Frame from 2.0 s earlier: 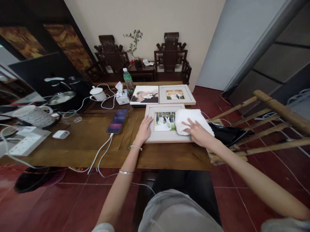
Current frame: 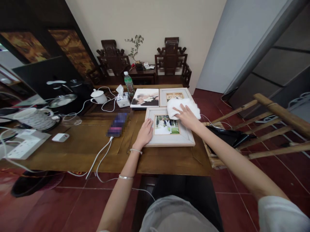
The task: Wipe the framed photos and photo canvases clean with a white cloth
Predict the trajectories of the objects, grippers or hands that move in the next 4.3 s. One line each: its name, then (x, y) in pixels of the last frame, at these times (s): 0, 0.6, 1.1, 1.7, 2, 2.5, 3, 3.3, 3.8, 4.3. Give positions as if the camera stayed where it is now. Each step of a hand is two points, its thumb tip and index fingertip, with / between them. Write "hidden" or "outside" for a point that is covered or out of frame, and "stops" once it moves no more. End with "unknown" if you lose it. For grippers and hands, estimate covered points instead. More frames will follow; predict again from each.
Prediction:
white cloth: (183, 109) (183, 136) (178, 109) (177, 139) (179, 115) (179, 128) (174, 120) (174, 111) (169, 134) (165, 108)
right hand: (183, 117)/(174, 116) (183, 147)/(171, 147) (177, 119)/(168, 114) (178, 150)/(164, 151) (179, 127)/(168, 122) (178, 141)/(167, 139) (175, 131)/(163, 128) (172, 122)/(162, 118) (168, 146)/(156, 145) (157, 119)/(155, 118)

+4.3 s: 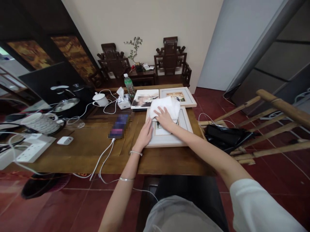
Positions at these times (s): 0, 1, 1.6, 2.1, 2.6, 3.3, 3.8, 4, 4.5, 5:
white cloth: (165, 108) (198, 129) (193, 118) (183, 133) (177, 99) (180, 124) (178, 119) (178, 108) (176, 138) (176, 109)
right hand: (158, 119)/(155, 119) (197, 140)/(188, 141) (190, 128)/(183, 127) (175, 144)/(171, 142) (186, 111)/(174, 107) (178, 135)/(171, 133) (177, 130)/(166, 125) (175, 117)/(166, 112) (175, 150)/(161, 150) (169, 119)/(163, 115)

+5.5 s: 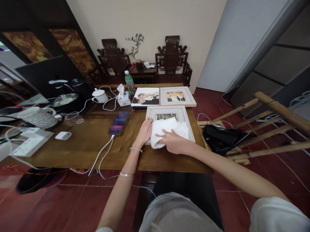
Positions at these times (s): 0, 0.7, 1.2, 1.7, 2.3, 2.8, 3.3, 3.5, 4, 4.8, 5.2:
white cloth: (169, 132) (161, 106) (179, 106) (197, 121) (193, 113) (197, 133) (162, 130) (164, 118) (186, 106) (185, 122) (178, 109)
left hand: (151, 124)/(154, 120) (153, 126)/(157, 121) (149, 129)/(157, 123) (149, 129)/(156, 123) (149, 129)/(156, 121) (149, 129)/(156, 120) (146, 119)/(151, 115) (151, 122)/(152, 115) (152, 126)/(154, 120) (149, 130)/(156, 122) (148, 129)/(155, 122)
right hand: (169, 144)/(156, 146) (154, 114)/(151, 113) (174, 113)/(169, 110) (191, 130)/(186, 130) (188, 120)/(183, 121) (190, 144)/(182, 143) (154, 142)/(150, 141) (156, 129)/(152, 128) (188, 115)/(178, 114) (183, 132)/(173, 128) (176, 119)/(169, 117)

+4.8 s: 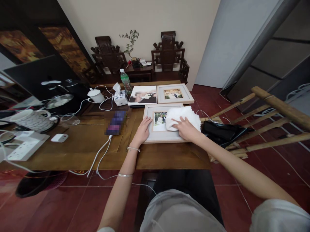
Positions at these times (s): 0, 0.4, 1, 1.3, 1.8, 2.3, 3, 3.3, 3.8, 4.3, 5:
white cloth: (183, 119) (175, 106) (174, 125) (173, 106) (165, 129) (159, 109) (189, 117) (190, 123) (188, 118) (177, 122) (180, 130)
left hand: (146, 128)/(153, 120) (146, 128)/(153, 120) (147, 128)/(153, 120) (147, 128)/(154, 120) (149, 121)/(151, 114) (151, 123)/(150, 113) (148, 127)/(154, 119) stops
right hand: (181, 129)/(171, 126) (174, 117)/(167, 115) (174, 137)/(162, 134) (171, 116)/(161, 112) (164, 141)/(152, 141) (153, 119)/(146, 113) (190, 127)/(180, 126) (189, 133)/(179, 131) (187, 129)/(178, 127) (177, 134)/(165, 131) (180, 140)/(167, 141)

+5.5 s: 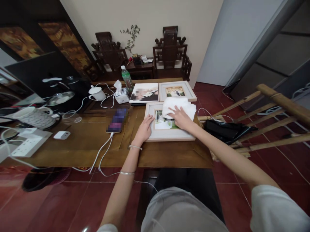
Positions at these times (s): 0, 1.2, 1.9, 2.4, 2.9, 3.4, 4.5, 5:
white cloth: (178, 109) (162, 109) (191, 105) (192, 127) (164, 121) (178, 106) (174, 109) (167, 129)
left hand: (148, 127)/(156, 119) (151, 120)/(152, 112) (148, 127)/(156, 120) (149, 126)/(155, 118) (148, 117)/(152, 114) (152, 123)/(156, 119) (151, 123)/(156, 118) (151, 119)/(154, 114)
right hand: (177, 119)/(167, 114) (156, 118)/(153, 117) (188, 113)/(184, 113) (188, 140)/(182, 139) (161, 133)/(153, 132) (178, 115)/(172, 114) (172, 119)/(162, 116) (165, 142)/(155, 142)

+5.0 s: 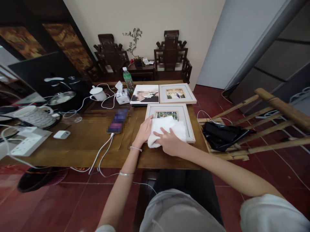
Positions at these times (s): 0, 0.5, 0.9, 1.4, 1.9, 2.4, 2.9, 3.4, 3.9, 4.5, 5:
white cloth: (167, 131) (163, 105) (162, 106) (191, 122) (190, 125) (188, 113) (193, 129) (185, 111) (187, 131) (181, 107) (178, 131)
left hand: (151, 120)/(154, 116) (154, 125)/(158, 119) (151, 126)/(158, 121) (151, 125)/(157, 121) (152, 119)/(156, 115) stops
right hand: (165, 143)/(155, 143) (161, 114)/(152, 109) (159, 116)/(152, 116) (194, 134)/(182, 134) (195, 138)/(181, 138) (189, 123)/(177, 121) (196, 143)/(181, 140) (184, 121)/(174, 117) (188, 145)/(174, 142) (178, 117)/(170, 112) (178, 142)/(165, 140)

